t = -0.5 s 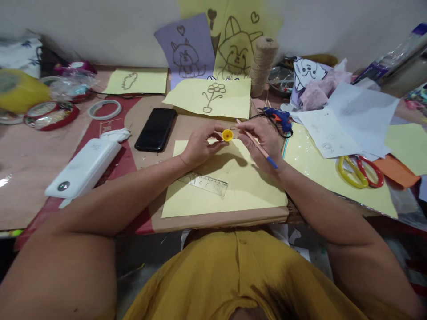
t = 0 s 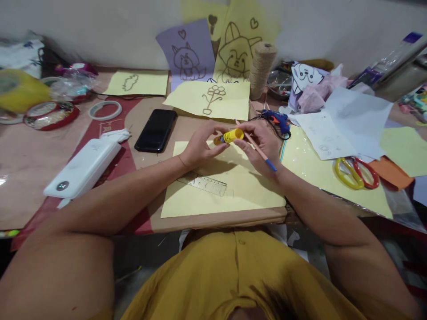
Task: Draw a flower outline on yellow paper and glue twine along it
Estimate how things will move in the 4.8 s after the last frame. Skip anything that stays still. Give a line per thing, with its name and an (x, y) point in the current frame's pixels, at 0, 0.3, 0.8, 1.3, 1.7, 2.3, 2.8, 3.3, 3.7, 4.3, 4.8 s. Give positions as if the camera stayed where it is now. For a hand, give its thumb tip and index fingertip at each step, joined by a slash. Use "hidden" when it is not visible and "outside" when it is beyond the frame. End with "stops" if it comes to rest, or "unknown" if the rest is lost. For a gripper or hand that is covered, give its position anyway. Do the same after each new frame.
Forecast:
yellow glue stick: (228, 137) (218, 122) (221, 132) (224, 129) stops
wooden pencil with blue end: (258, 148) (258, 145) (258, 146) (257, 145) (261, 143) (263, 140) (260, 137) (261, 132) (257, 135) (256, 136) (253, 136)
left hand: (232, 147)/(228, 135) (219, 124)/(209, 117) (224, 136)/(222, 132) (227, 134)/(224, 131) (230, 137)/(226, 133) (228, 138)/(226, 137) (230, 141)/(225, 136) stops
right hand: (233, 143)/(235, 131) (232, 139)/(235, 130) (239, 134)/(236, 130) (238, 134)/(236, 131) (237, 134)/(235, 136) (239, 130)/(238, 134) (237, 133)/(238, 137) (239, 132)/(241, 136) (237, 135)/(239, 139) stops

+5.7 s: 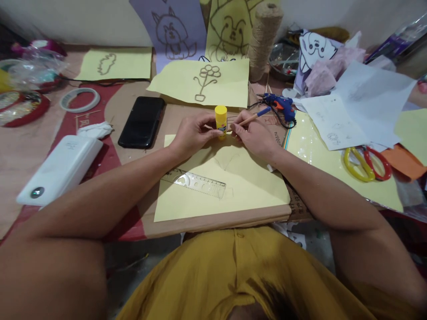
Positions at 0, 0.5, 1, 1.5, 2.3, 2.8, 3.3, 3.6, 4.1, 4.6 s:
wooden pencil with blue end: (252, 119) (251, 120) (250, 122) (246, 123) (246, 126) (247, 128) (243, 136) (246, 130) (247, 121) (238, 110)
right hand: (229, 124)/(235, 131) (230, 125)/(235, 131) (229, 125)/(235, 132) (231, 130)/(232, 135) (230, 132)/(233, 136) (227, 135)/(233, 141) (222, 139)/(228, 145) (227, 137)/(233, 142) (232, 131)/(234, 135) (222, 122)/(229, 126)

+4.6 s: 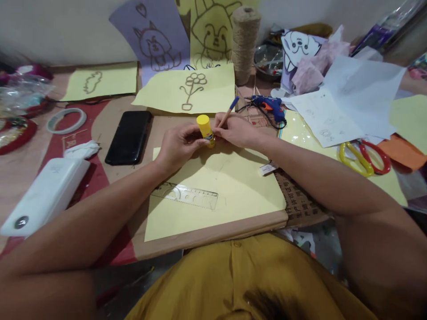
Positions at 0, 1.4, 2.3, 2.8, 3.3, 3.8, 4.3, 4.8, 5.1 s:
yellow glue stick: (206, 130) (211, 128) (211, 129) (211, 130) (211, 130) (212, 129) (213, 129) (193, 115) (192, 115)
wooden pencil with blue end: (225, 116) (230, 147) (229, 147) (240, 131) (234, 116) (213, 98) (238, 96) (239, 128) (234, 129)
left hand: (211, 141)/(210, 135) (211, 142)/(214, 137) (213, 143)/(215, 137) (213, 142)/(214, 137) (216, 142)/(214, 138) (216, 142)/(213, 136) (215, 142)/(214, 136) (208, 122)/(195, 122) (208, 123)/(194, 122)
right hand: (212, 130)/(218, 133) (211, 150)/(216, 155) (210, 150)/(217, 155) (219, 141)/(224, 145) (212, 132)/(222, 131) (206, 130)/(211, 125) (214, 117)/(223, 118) (211, 138)/(224, 141) (206, 139)/(219, 140)

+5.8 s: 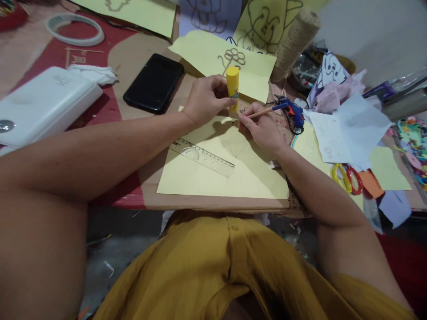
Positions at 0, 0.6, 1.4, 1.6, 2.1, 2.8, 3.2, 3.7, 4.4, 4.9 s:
yellow glue stick: (234, 90) (235, 92) (229, 107) (230, 110) (234, 110) (234, 112) (233, 103) (236, 108) stops
wooden pencil with blue end: (262, 112) (275, 112) (272, 122) stops
left hand: (245, 101)/(232, 96) (248, 105)/(232, 98) (229, 122)/(230, 116) (232, 123)/(229, 116) (240, 125)/(231, 115) (239, 129)/(230, 118) (237, 122)/(231, 110) (242, 125)/(235, 114) (240, 122)/(236, 112) (239, 123)/(235, 111)
right hand: (236, 114)/(244, 121) (246, 108)/(251, 119) (247, 117)/(253, 127) (246, 118)/(252, 128) (247, 119)/(253, 129) stops

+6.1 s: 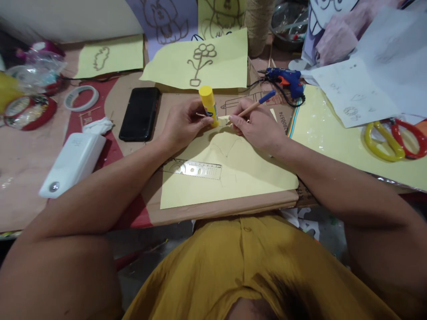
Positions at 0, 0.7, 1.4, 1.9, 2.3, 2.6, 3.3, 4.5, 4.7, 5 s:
yellow glue stick: (209, 106) (205, 103) (209, 110) (209, 110) (209, 110) (202, 104) (204, 103) (215, 99) (208, 105) (204, 107)
wooden pencil with blue end: (252, 107) (253, 107) (252, 108) (252, 107) (251, 108) (251, 108) (265, 97) (264, 97) (262, 101) (257, 107)
thin wooden toothpick: (202, 115) (199, 113) (203, 118) (203, 117) (203, 117) (197, 111) (198, 111) (208, 108) (202, 113) (198, 114)
right hand: (225, 116)/(234, 123) (224, 115)/(235, 122) (227, 116)/(234, 121) (227, 117)/(233, 122) (226, 116)/(233, 122) (225, 116)/(233, 122) (232, 104)/(242, 111) (233, 104)/(244, 110) (230, 109)/(239, 117) (233, 114)/(239, 120)

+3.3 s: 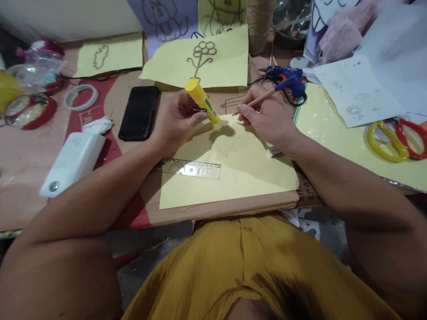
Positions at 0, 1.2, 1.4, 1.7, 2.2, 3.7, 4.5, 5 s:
yellow glue stick: (204, 101) (215, 98) (208, 104) (203, 106) stops
wooden pencil with blue end: (266, 95) (265, 95) (263, 100) (258, 106) stops
thin wooden toothpick: (197, 110) (208, 107) (201, 112) (198, 113) stops
left hand: (215, 119)/(207, 106) (226, 116)/(217, 103) (219, 119)/(212, 108) (211, 120)/(208, 107) (210, 121)/(209, 109) (215, 123)/(207, 113) stops
right hand: (232, 103)/(242, 110) (234, 103)/(244, 109) (230, 108)/(240, 116) (233, 113)/(239, 119) stops

